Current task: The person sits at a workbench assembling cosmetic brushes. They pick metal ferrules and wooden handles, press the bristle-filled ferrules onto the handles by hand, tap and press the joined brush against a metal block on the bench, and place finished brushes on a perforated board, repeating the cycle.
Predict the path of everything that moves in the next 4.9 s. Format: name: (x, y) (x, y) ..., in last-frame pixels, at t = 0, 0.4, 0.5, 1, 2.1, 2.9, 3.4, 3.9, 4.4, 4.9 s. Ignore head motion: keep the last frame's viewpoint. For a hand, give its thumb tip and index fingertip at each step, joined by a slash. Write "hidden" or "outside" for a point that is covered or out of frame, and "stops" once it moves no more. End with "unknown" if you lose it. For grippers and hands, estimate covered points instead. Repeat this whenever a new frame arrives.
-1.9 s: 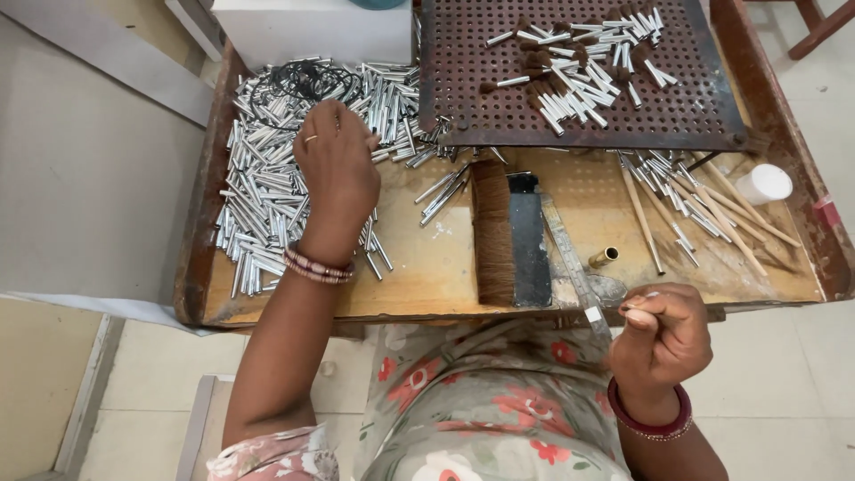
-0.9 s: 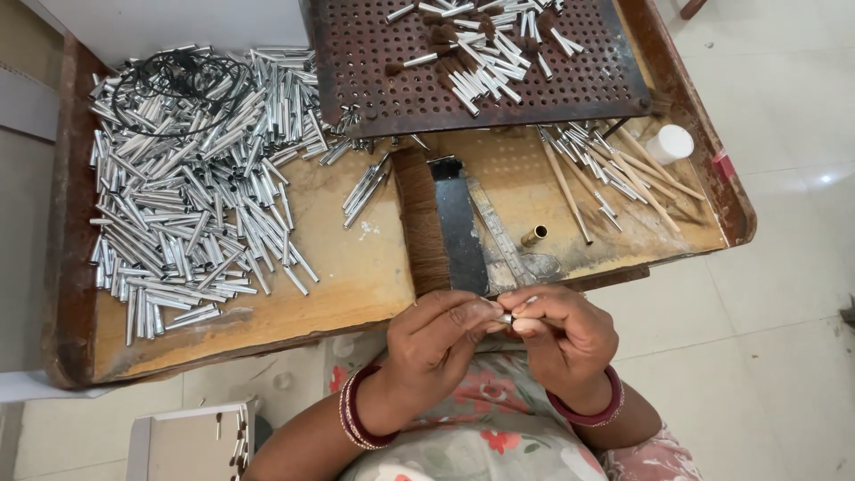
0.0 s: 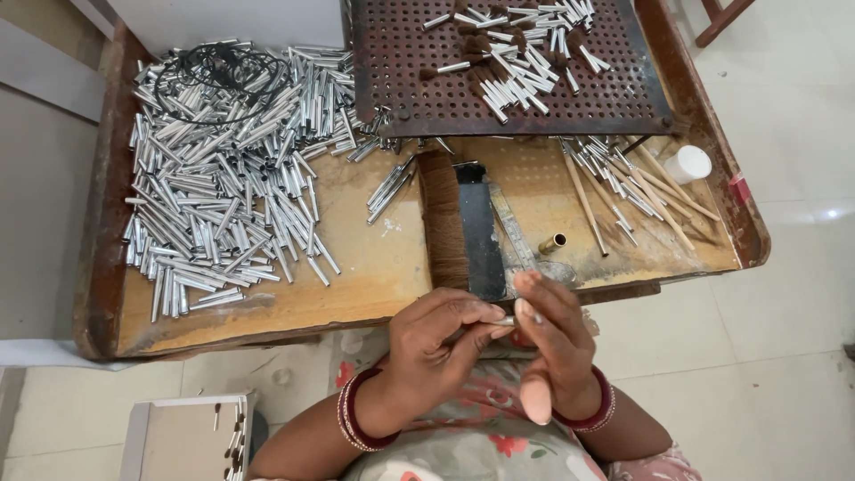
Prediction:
silver metal ferrule: (502, 322) (505, 325) (477, 318) (433, 270) (506, 314) (512, 341) (518, 326) (579, 332) (567, 341) (512, 312)
metal-tipped wooden stick: (585, 200) (585, 200) (585, 200) (569, 214) (592, 202) stops
tuft of brown bristles: (516, 322) hidden hidden hidden (491, 305) (501, 308) (507, 310) (572, 323) (560, 332) (501, 301)
left hand: (491, 324)/(493, 312) (490, 331)/(491, 317) (484, 326)/(482, 309) (434, 274)/(438, 260) (504, 319)/(506, 309) (484, 310)/(488, 319) (517, 334)/(514, 338) (533, 369)/(523, 353) (521, 349)/(507, 339) (511, 326)/(512, 320)
right hand: (537, 398)/(536, 295) (518, 341)/(515, 309) (503, 332)/(504, 315) (585, 244)/(596, 237) (530, 323)/(537, 288) (513, 351)/(522, 336) (512, 353)/(530, 354) (589, 333)/(587, 324) (576, 348)/(570, 336) (520, 355)/(522, 328)

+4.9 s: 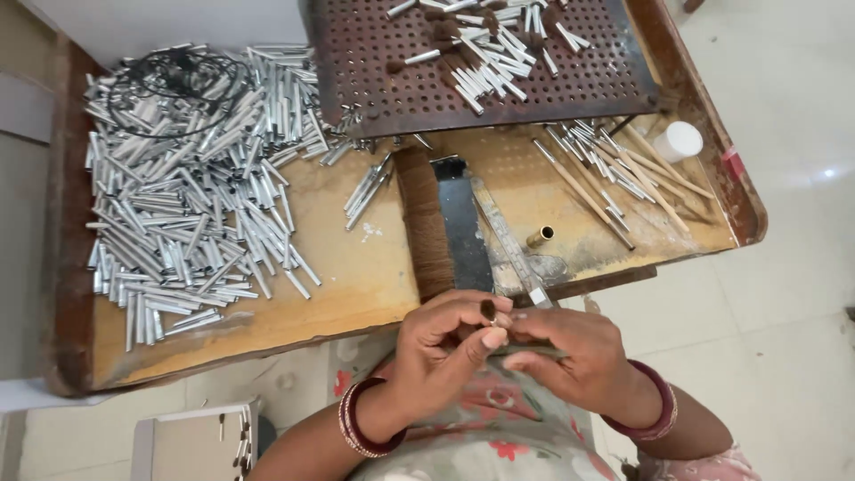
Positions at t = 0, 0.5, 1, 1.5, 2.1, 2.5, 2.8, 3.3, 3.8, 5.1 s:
tuft of brown bristles: hidden hidden hidden (433, 306) (471, 323) (501, 322) (573, 247) (559, 241) (559, 234) (550, 232)
left hand: (499, 337)/(499, 330) (409, 283)/(379, 235) (428, 321)/(382, 248) (432, 317)/(427, 290) (456, 328)/(447, 314) (496, 327)/(495, 332) (516, 337)/(497, 293) (541, 248)/(559, 190) (528, 250)/(522, 184) (398, 263)/(386, 256)
right hand: (510, 365)/(511, 338) (507, 106)/(514, 71) (468, 323)/(471, 303) (447, 296)/(457, 294) (489, 324)/(499, 320) (501, 341)/(508, 317) (592, 245)/(591, 243) (568, 235)/(567, 233) (544, 273)/(583, 205) (526, 245)/(549, 236)

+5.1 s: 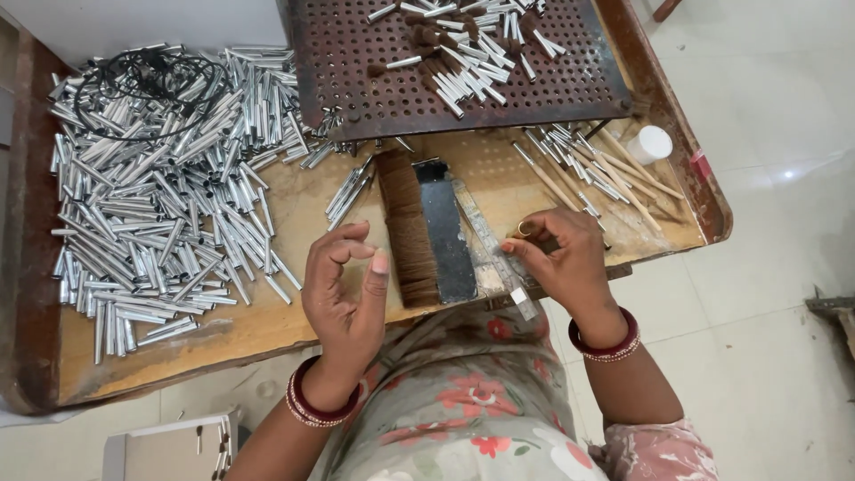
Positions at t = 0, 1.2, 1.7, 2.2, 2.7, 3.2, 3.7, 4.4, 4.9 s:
silver metal ferrule: hidden hidden hidden hidden (401, 213) (494, 312) (491, 320) (484, 319) (464, 314)
tuft of brown bristles: (528, 228) (523, 293) (512, 296) (525, 282) (512, 283) (509, 311) (506, 314) (501, 318) hidden
left hand: (381, 259)/(369, 253) (504, 298)/(500, 302) (499, 300)/(501, 305) (250, 169)/(245, 164) (372, 232)/(379, 213) (463, 312)/(478, 299) (462, 318)/(474, 306) (469, 323)/(469, 314) (467, 327)/(467, 309)
right hand: (505, 242)/(526, 232) (555, 306)/(537, 276) (509, 292)/(517, 290) (541, 272)/(544, 270) (529, 278)/(528, 277) (529, 308)/(520, 299) (500, 323)/(510, 310) (527, 399)/(513, 284) (489, 327)/(493, 306)

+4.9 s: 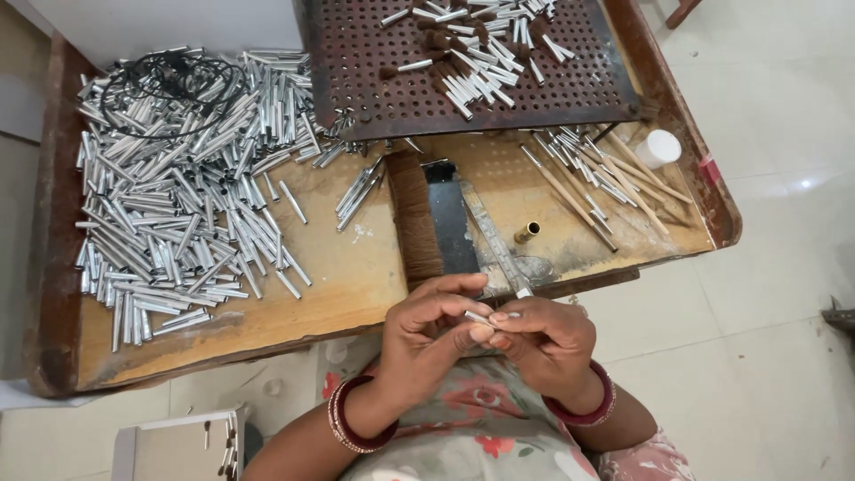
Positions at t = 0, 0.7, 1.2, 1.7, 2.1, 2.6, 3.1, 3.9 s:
silver metal ferrule: (478, 318) (421, 267) (437, 281) (509, 332) (499, 343) (525, 339) (501, 339) (513, 337)
metal-tipped wooden stick: (569, 198) (512, 312) (512, 293) (565, 220) stops
tuft of brown bristles: hidden hidden (416, 278) (491, 323) (497, 323) stops
left hand: (481, 331)/(482, 313) (421, 276)/(423, 265) (441, 287)/(440, 282) (501, 337)/(501, 324) (473, 324)/(479, 325) (427, 288)/(451, 288) (477, 323)/(485, 317) (507, 346)/(502, 344)
right hand: (503, 333)/(508, 312) (526, 313)/(536, 309) (545, 285)/(548, 284) (505, 341)/(515, 318) (502, 354)/(505, 334) (517, 355)/(515, 338) (506, 349)/(509, 337) (491, 393)/(498, 368)

